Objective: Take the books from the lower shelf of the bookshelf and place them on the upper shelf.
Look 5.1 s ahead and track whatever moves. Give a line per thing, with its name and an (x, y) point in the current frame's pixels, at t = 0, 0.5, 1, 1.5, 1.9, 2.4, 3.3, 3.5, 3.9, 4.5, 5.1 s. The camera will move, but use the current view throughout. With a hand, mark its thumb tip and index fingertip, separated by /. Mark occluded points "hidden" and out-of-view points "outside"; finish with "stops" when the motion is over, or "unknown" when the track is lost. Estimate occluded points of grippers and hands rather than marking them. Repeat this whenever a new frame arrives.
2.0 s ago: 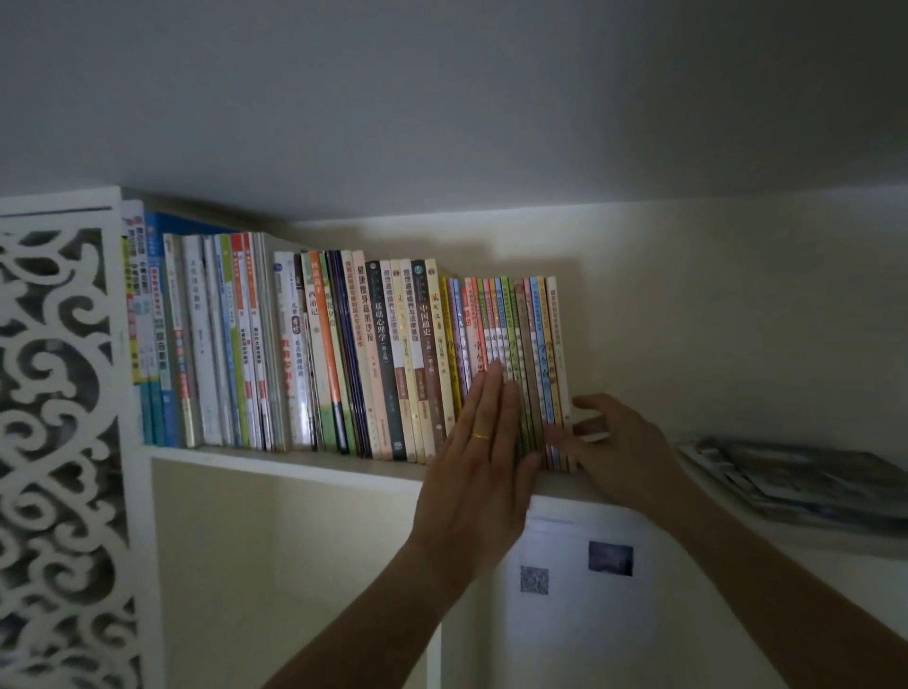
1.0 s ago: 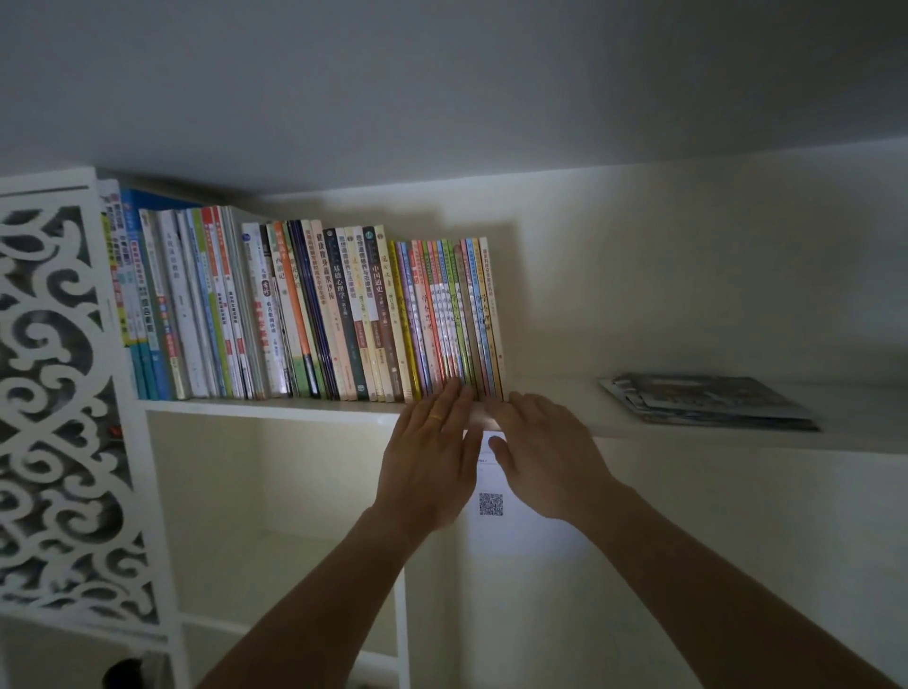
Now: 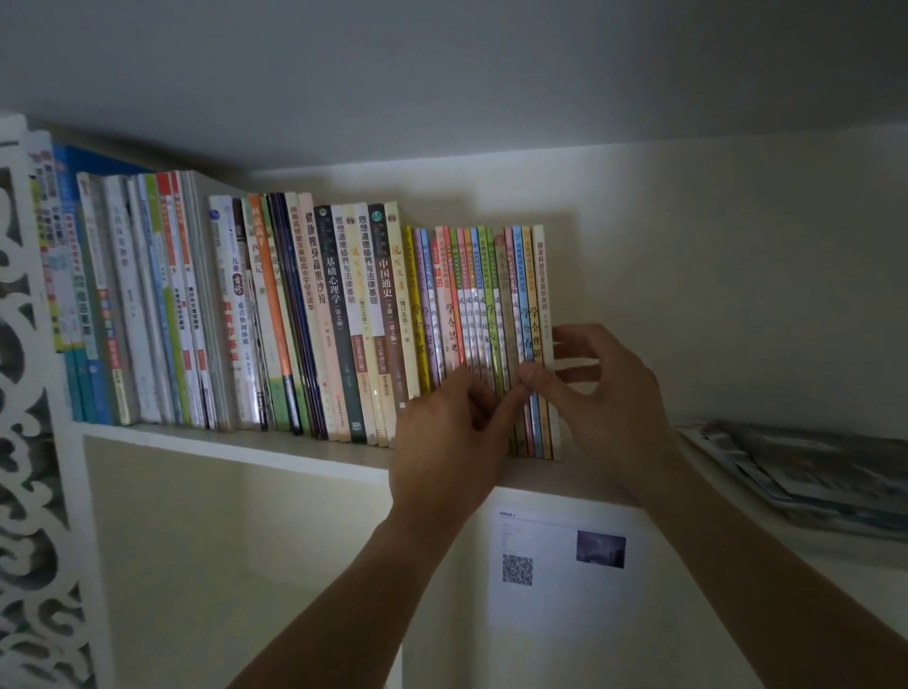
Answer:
brown paperback book: (508, 338) (508, 338) (510, 335) (518, 324) (418, 370) (601, 310) (547, 348) (548, 348) (536, 254) (590, 260) (536, 286)
white book with red deer cover: (440, 305) (440, 305) (440, 305) (440, 305) (440, 305) (440, 305) (440, 305) (440, 305) hidden hidden (373, 306)
bunch of thin colourful books: (494, 327) (494, 327) (494, 327) (494, 327) (494, 327) (494, 327) (494, 327) (494, 327) (485, 309) (530, 308) (485, 329)
left hand: (525, 387)/(495, 413) (521, 386)/(496, 415) (525, 391)/(504, 375) (538, 358)/(516, 359) (440, 478)/(384, 450) (623, 373)/(588, 356) (496, 432)/(471, 365) (491, 423)/(480, 366) (427, 296)/(409, 239) (459, 290)/(432, 246) (359, 286)/(301, 197)
right hand: (525, 362)/(544, 332) (532, 360)/(543, 335) (535, 362)/(550, 334) (546, 356)/(567, 332) (524, 367)/(538, 344) (681, 310)/(670, 300) (540, 410)/(539, 335) (536, 410)/(542, 334) (433, 327)/(549, 243) (466, 325)/(601, 272) (457, 397)/(542, 294)

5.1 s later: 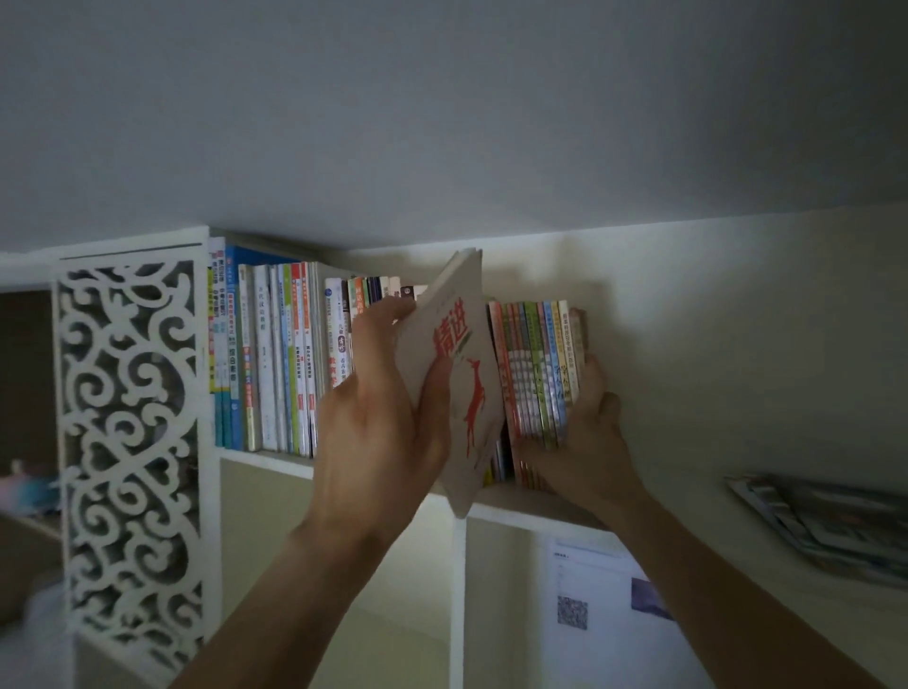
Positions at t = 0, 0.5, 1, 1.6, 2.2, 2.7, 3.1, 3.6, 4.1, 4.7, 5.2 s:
brown paperback book: (579, 348) hidden hidden (578, 384) stops
white book with red deer cover: (457, 376) (573, 382) (640, 384) (588, 383) stops
left hand: (445, 360)/(414, 308) (523, 320)/(480, 272) (625, 382)/(596, 327) (568, 482)/(563, 418) outside outside outside outside outside outside outside
right hand: (512, 440)/(585, 353) (634, 401)/(641, 381) (623, 443)/(621, 422) (591, 475)/(605, 431) outside outside outside outside outside outside outside

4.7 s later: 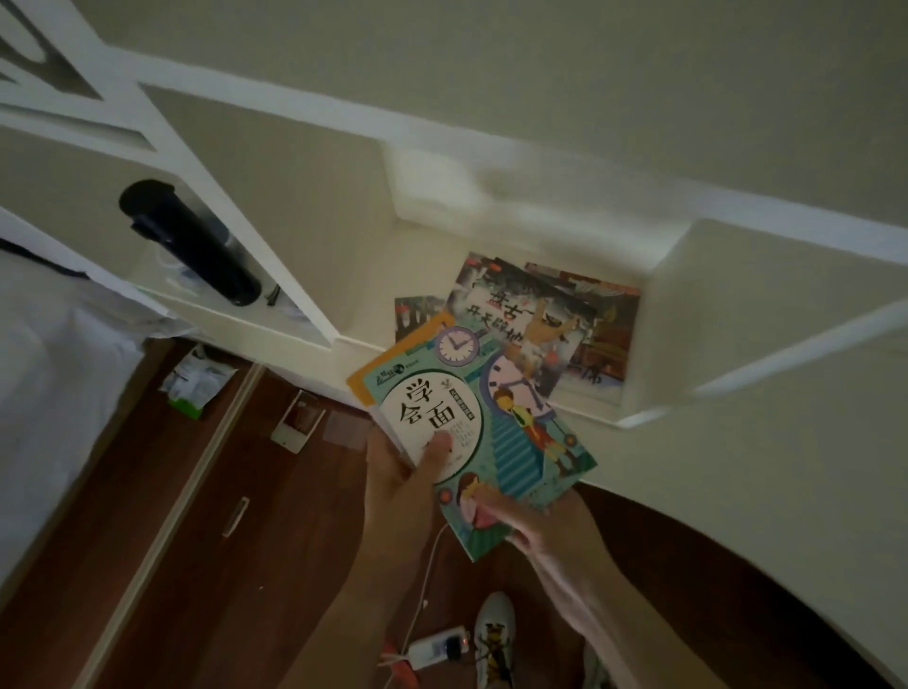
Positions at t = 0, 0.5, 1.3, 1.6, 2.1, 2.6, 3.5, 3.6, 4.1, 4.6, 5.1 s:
teal and orange children's books: (475, 426) (770, 613) outside hidden hidden hidden hidden hidden hidden hidden hidden
left hand: (443, 437)/(428, 404) (737, 631)/(687, 541) outside unknown
right hand: (487, 499)/(495, 467) (795, 655)/(803, 602) outside unknown

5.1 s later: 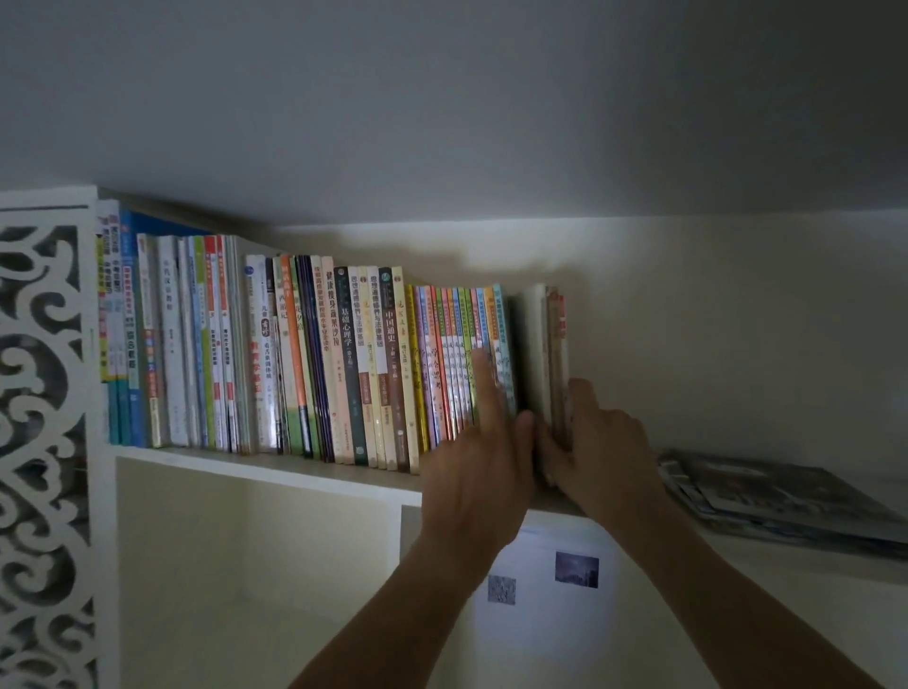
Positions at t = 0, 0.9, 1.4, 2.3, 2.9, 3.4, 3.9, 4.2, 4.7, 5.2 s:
brown paperback book: (556, 362) (528, 386) stops
white book with red deer cover: (565, 362) (538, 386) stops
left hand: (527, 409)/(477, 354) (520, 412)/(504, 359) (487, 597)/(470, 531) outside outside outside outside outside outside outside
right hand: (526, 414)/(557, 395) (523, 428)/(533, 383) (494, 560)/(517, 504) outside outside outside outside outside outside outside

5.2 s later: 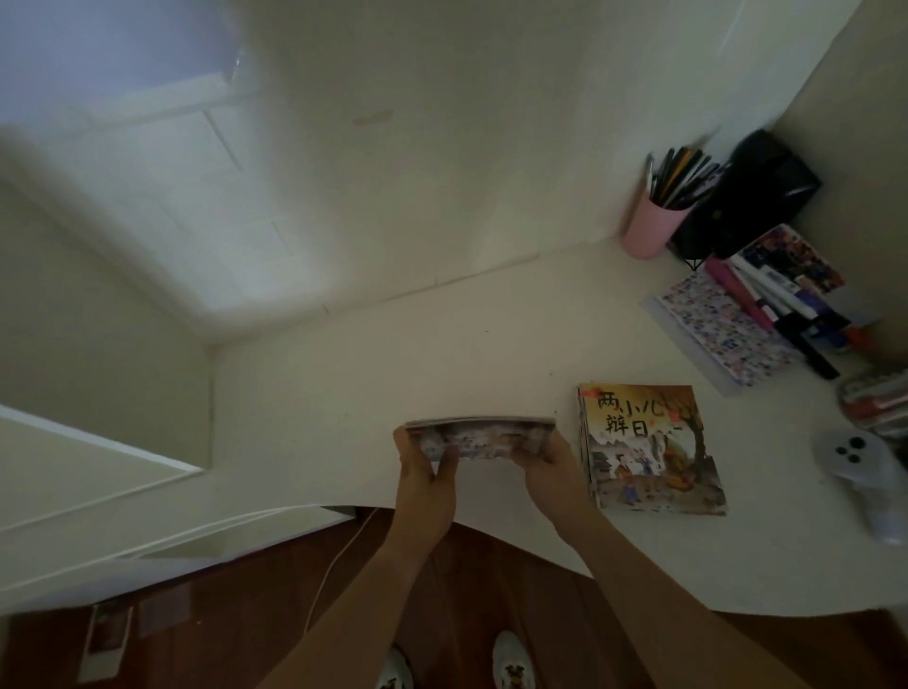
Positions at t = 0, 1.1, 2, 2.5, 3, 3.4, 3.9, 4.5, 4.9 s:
picture book stack with grey giant cover: (480, 438) (649, 450) (627, 446) (589, 444) (585, 452) (512, 376) hidden hidden hidden
picture book stack with yellow cover: (650, 448) hidden (634, 403) (590, 413) (587, 426) (512, 305) hidden hidden hidden
left hand: (450, 448)/(434, 422) (626, 452)/(590, 450) (584, 467)/(570, 418) (550, 463)/(536, 397) (554, 465)/(537, 434) (488, 428)/(451, 349) unknown
right hand: (511, 449)/(505, 429) (665, 458)/(692, 455) (633, 468)/(650, 421) (624, 466)/(628, 411) (599, 468)/(602, 432) (548, 410)/(550, 328) unknown

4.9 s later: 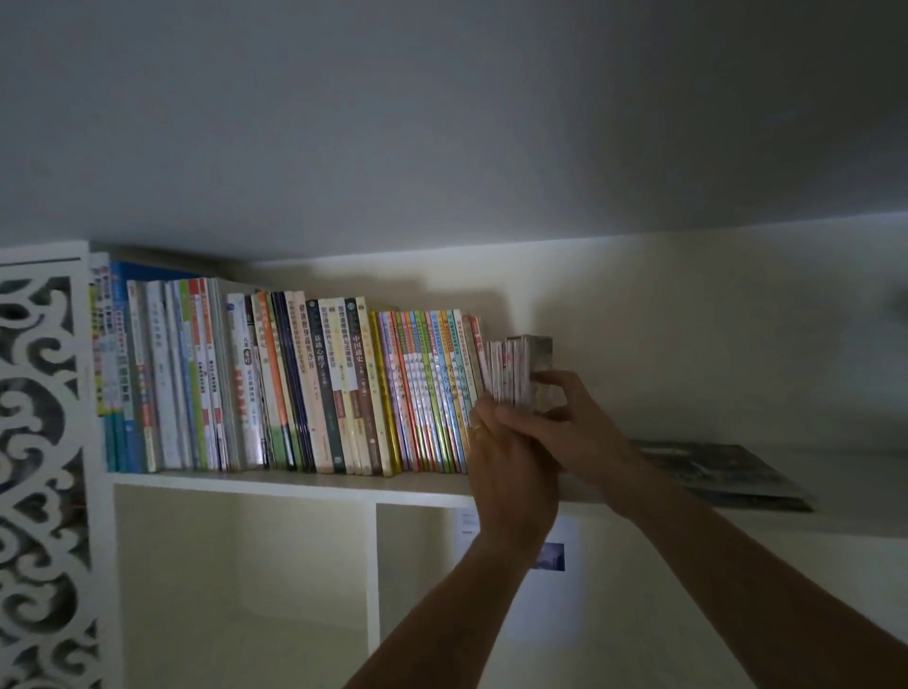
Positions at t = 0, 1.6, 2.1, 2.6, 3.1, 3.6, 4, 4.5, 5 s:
picture book stack with grey giant cover: (519, 381) (517, 410) (522, 403) stops
picture book stack with yellow cover: (497, 372) (493, 366) (503, 405) stops
picture book stack with dark cover: (717, 475) (717, 475) (705, 474) (697, 471) (672, 375) (651, 411) (641, 408) (549, 408) (539, 408)
left hand: (534, 414)/(512, 395) (520, 420)/(529, 368) (640, 500)/(631, 494) (643, 450)/(637, 444) (651, 415)/(636, 374) (646, 426)/(611, 411) (612, 438)/(609, 434) (541, 444)/(537, 438) (497, 391)/(490, 338)
right hand: (491, 412)/(524, 375) (517, 473)/(523, 409) (730, 448)/(796, 473) (734, 490)/(787, 465) (703, 426)/(714, 399) (696, 430)/(705, 426) (649, 415)/(692, 390) (541, 407)/(542, 392) (522, 433)/(527, 393)

